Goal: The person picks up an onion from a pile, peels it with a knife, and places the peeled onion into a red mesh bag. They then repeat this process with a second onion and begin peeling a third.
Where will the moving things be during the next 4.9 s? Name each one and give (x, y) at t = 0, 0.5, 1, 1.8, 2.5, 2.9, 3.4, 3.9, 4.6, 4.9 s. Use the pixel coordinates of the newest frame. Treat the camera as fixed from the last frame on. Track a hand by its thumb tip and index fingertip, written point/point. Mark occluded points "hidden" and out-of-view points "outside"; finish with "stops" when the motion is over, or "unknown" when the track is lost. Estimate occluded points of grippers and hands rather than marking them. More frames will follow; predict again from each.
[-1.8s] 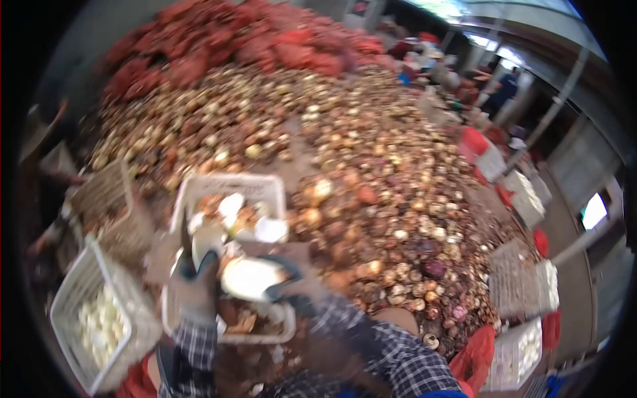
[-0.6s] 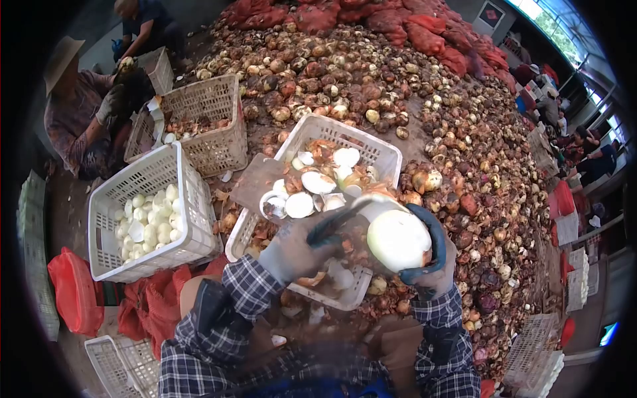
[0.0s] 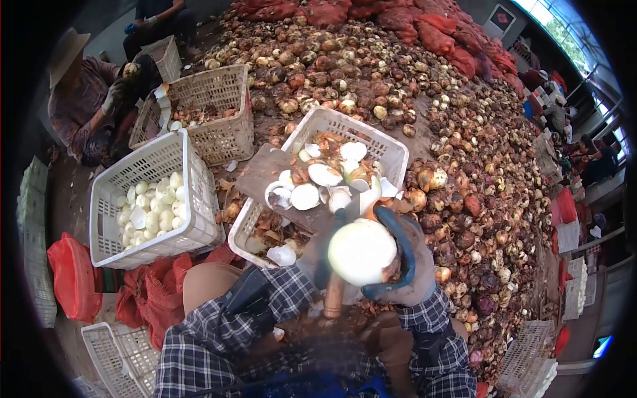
knife with wooden handle: (336, 274) (351, 225) (349, 235) (332, 226) (315, 238) (328, 219) (356, 241) (327, 214) (343, 232) (350, 241)
large white onion: (362, 252) (394, 235) (396, 230) (403, 248) (359, 229) (391, 239) (409, 238) (407, 238) outside hidden
left hand: (334, 213)/(353, 213) (361, 238)/(360, 208) (347, 254)/(347, 212) (343, 231)/(349, 235) (323, 212)/(339, 211) (352, 233)/(351, 218) (356, 255)/(357, 230) (339, 230)/(341, 222) (359, 240)/(361, 228) (370, 241)/(370, 236)
right hand: (360, 286)/(388, 215) (408, 251)/(398, 213) (380, 256)/(414, 207) (432, 268)/(399, 212) (369, 242)/(387, 215) (388, 256)/(403, 213) (410, 265)/(427, 204) (425, 263)/(419, 205) outside outside

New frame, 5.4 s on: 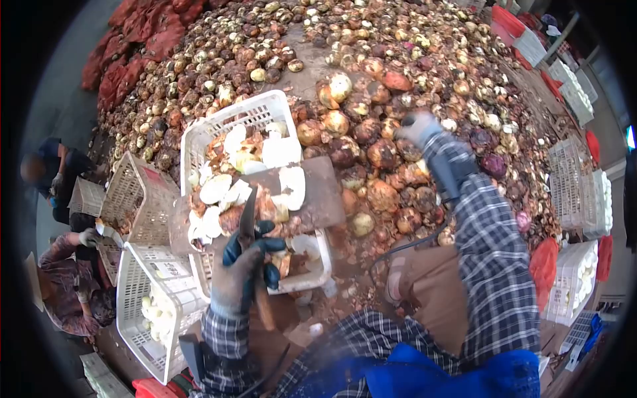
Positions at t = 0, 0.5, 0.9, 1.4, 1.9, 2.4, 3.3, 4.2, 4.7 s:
knife with wooden handle: (248, 239) (258, 227) (264, 192) (261, 257) (277, 253) (283, 253) (239, 242) (289, 245) (294, 248)
large brown-skinned onion: (383, 154) (381, 147) (380, 158) (290, 211) (295, 216) (291, 216) (252, 224) (295, 218) (294, 218)
left hand: (259, 248)/(265, 226) (270, 237)/(268, 223) (273, 196)/(273, 179) (269, 265)/(255, 240) (278, 260)/(267, 246) (286, 260)/(270, 242) (242, 241)/(251, 239) (295, 269)/(274, 241) (300, 274)/(281, 248)
right hand: (395, 132)/(407, 122) (369, 161)/(389, 135) (395, 159)/(391, 150) (299, 234)/(283, 181) (307, 240)/(293, 184) (299, 239)/(289, 185) (272, 224)/(262, 196) (296, 253)/(303, 184) (295, 251)/(303, 182)

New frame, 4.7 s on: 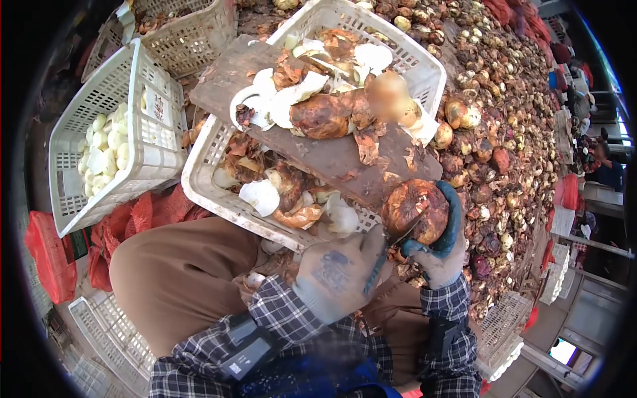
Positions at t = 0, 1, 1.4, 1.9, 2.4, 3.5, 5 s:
knife with wooden handle: (393, 242) (392, 225) (389, 217) (390, 213) (389, 208) (392, 201) (363, 193)
large brown-skinned onion: (415, 212) (409, 204) (406, 199) (407, 197) (411, 192) (413, 185) (407, 190)
left hand: (374, 270)/(376, 227) (381, 251)/(368, 216) (384, 247)/(363, 225) (374, 246)/(363, 224) (382, 242)/(366, 216) (387, 232)/(365, 205) (365, 218)/(362, 192)
right hand: (401, 251)/(446, 188) (390, 233)/(440, 174) (391, 233)/(435, 167) (392, 230)/(434, 166) (394, 223)/(433, 159) (404, 210)/(422, 156) (417, 185)/(432, 155)

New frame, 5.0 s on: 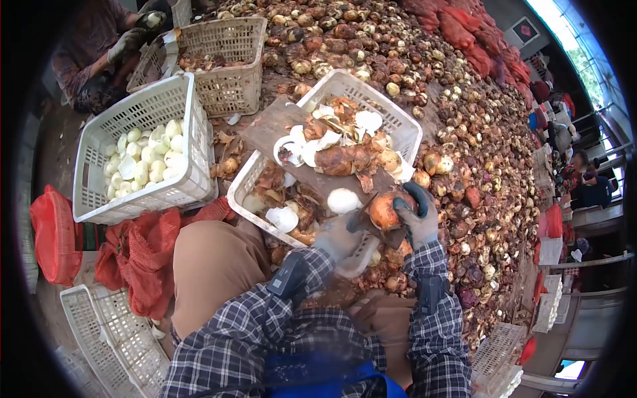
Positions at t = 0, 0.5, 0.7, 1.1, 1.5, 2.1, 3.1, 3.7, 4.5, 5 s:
knife with wooden handle: (360, 214) (372, 239) (375, 236) (377, 232) (378, 230) (375, 223) (377, 217) (376, 221) stops
large brown-skinned onion: (390, 210) (392, 226) (392, 223) (389, 216) (389, 216) (386, 216) (393, 213) (393, 215) (397, 216) (404, 212)
left hand: (362, 231)/(359, 215) (374, 250)/(366, 232) (373, 250)/(363, 234) (374, 249)/(360, 236) (367, 249)/(361, 238) (373, 247)/(358, 229) (375, 237)/(361, 224) (371, 238)/(361, 223) (366, 235)/(357, 222) (363, 235)/(356, 222)
right hand: (396, 205)/(407, 186) (389, 245)/(409, 198) (379, 246)/(409, 197) (378, 241)/(406, 194) (379, 241)/(405, 194) (372, 241)/(399, 193) (385, 229)/(401, 193) (387, 228)/(397, 189) (384, 230)/(420, 192) (390, 230)/(423, 193)

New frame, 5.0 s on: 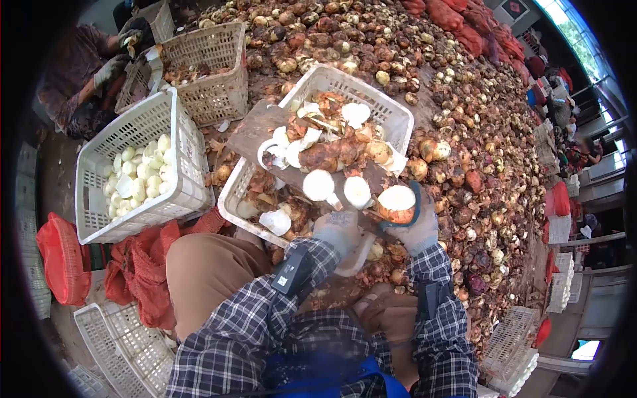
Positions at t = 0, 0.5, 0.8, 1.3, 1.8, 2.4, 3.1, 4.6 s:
knife with wooden handle: (366, 219) (364, 222) (366, 213) (365, 211) (365, 209) (368, 212) (359, 207) (366, 166)
large brown-skinned onion: (396, 205) (396, 214) (387, 210) (384, 201) (385, 199) (383, 198) (392, 203) (434, 200)
left hand: (356, 232)/(348, 219) (352, 234)/(343, 219) (360, 237)/(353, 218) (370, 238)/(357, 225) (373, 235)/(359, 223) (369, 233)/(353, 219) (355, 212)/(345, 204) (386, 189)/(378, 177)
right hand: (383, 226)/(416, 184) (383, 238)/(410, 191) (375, 229)/(408, 183) (377, 224)/(404, 174) (381, 220)/(399, 173) (374, 221)/(388, 177) (387, 228)/(403, 179) (470, 207)/(434, 180)

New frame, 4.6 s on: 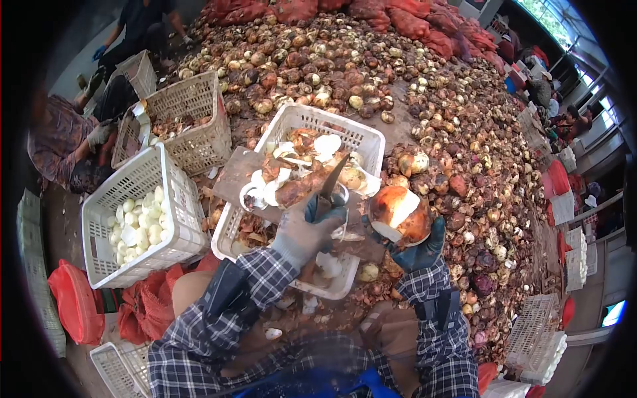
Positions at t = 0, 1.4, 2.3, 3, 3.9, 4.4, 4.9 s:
knife with wooden handle: (324, 197) (353, 235) (346, 232) (342, 229) (320, 198) (328, 218) (336, 198)
large brown-skinned onion: (399, 216) (387, 216) (385, 216) (388, 214) (358, 239) (362, 243) (405, 238)
left hand: (344, 215)/(339, 204) (330, 246)/(340, 208) (321, 243)/(332, 205) (322, 242)/(330, 206) (331, 229)/(332, 211) (329, 221)/(327, 208) (344, 215)/(341, 208)
right hand: (437, 215)/(398, 196) (420, 226)/(389, 198) (411, 225)/(390, 199) (386, 238)/(394, 196) (348, 271)/(358, 208) (358, 274)/(362, 212) (429, 223)/(397, 212)

